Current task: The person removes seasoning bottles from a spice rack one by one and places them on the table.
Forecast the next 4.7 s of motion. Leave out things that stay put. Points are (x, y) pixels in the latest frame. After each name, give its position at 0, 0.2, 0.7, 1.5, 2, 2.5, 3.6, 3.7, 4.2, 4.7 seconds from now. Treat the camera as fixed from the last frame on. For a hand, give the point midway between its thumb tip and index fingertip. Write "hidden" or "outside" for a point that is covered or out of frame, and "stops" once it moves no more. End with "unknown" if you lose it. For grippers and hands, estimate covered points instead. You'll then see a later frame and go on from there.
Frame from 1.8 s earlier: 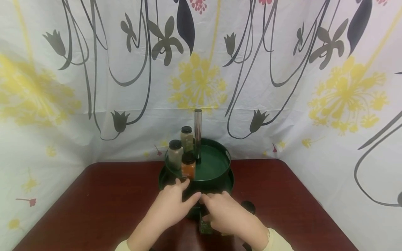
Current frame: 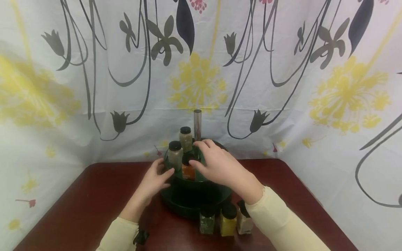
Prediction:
orange spice bottle with black cap: (188, 167) (188, 167) (188, 167) (192, 166) (192, 165) (189, 176) (183, 193) (183, 195) (184, 197) (186, 202)
right hand: (194, 154) (188, 155) (187, 162) (192, 154) (192, 155) (187, 165) (180, 184) (179, 186) (180, 187) (182, 192)

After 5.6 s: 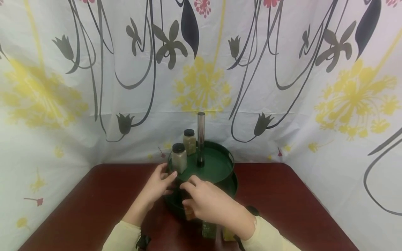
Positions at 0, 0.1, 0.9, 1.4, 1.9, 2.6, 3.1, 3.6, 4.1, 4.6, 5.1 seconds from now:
orange spice bottle with black cap: (189, 206) (189, 206) (185, 215) (184, 222) (185, 227) stops
gray-white spice bottle with black cap: (179, 158) (179, 158) (179, 158) (179, 158) (179, 158) (179, 158) (179, 158) (179, 158) (182, 162) (186, 161) (193, 164)
right hand: (184, 197) (184, 197) (181, 206) (181, 213) (182, 218) (190, 191) (195, 184) (194, 167) (189, 159) (191, 162) (194, 158)

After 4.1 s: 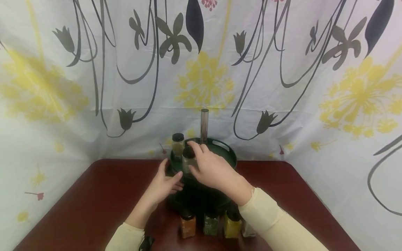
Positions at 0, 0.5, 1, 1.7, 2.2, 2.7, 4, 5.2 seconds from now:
gray-white spice bottle with black cap: (189, 161) (193, 160) (200, 164) (206, 181) (205, 186) (186, 201) (171, 226) (171, 226)
right hand: (193, 157) (194, 160) (198, 155) (206, 166) (202, 173) (183, 188) (169, 221) (172, 220)

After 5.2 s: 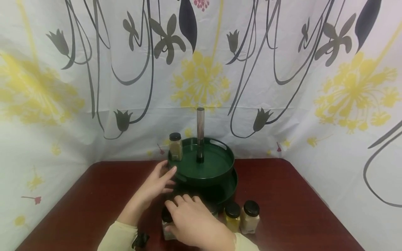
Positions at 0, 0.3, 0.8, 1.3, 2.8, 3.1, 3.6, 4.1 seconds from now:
olive-tan spice bottle with black cap: (176, 146) (176, 146) (176, 146) (176, 146) (176, 146) (202, 164) (207, 164) (207, 159)
left hand: (175, 163) (175, 163) (175, 165) (188, 175) (177, 166) (178, 168) (178, 169) (175, 166)
right hand: (169, 219) (172, 214) (187, 189) (202, 188) (200, 159) (200, 166) (208, 159) (209, 146)

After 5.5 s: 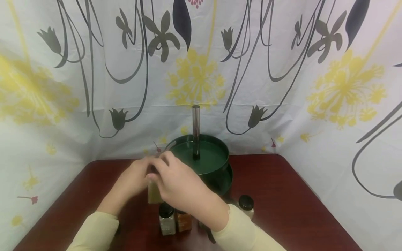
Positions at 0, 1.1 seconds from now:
olive-tan spice bottle with black cap: (155, 187) (140, 219)
right hand: (151, 170) (134, 205)

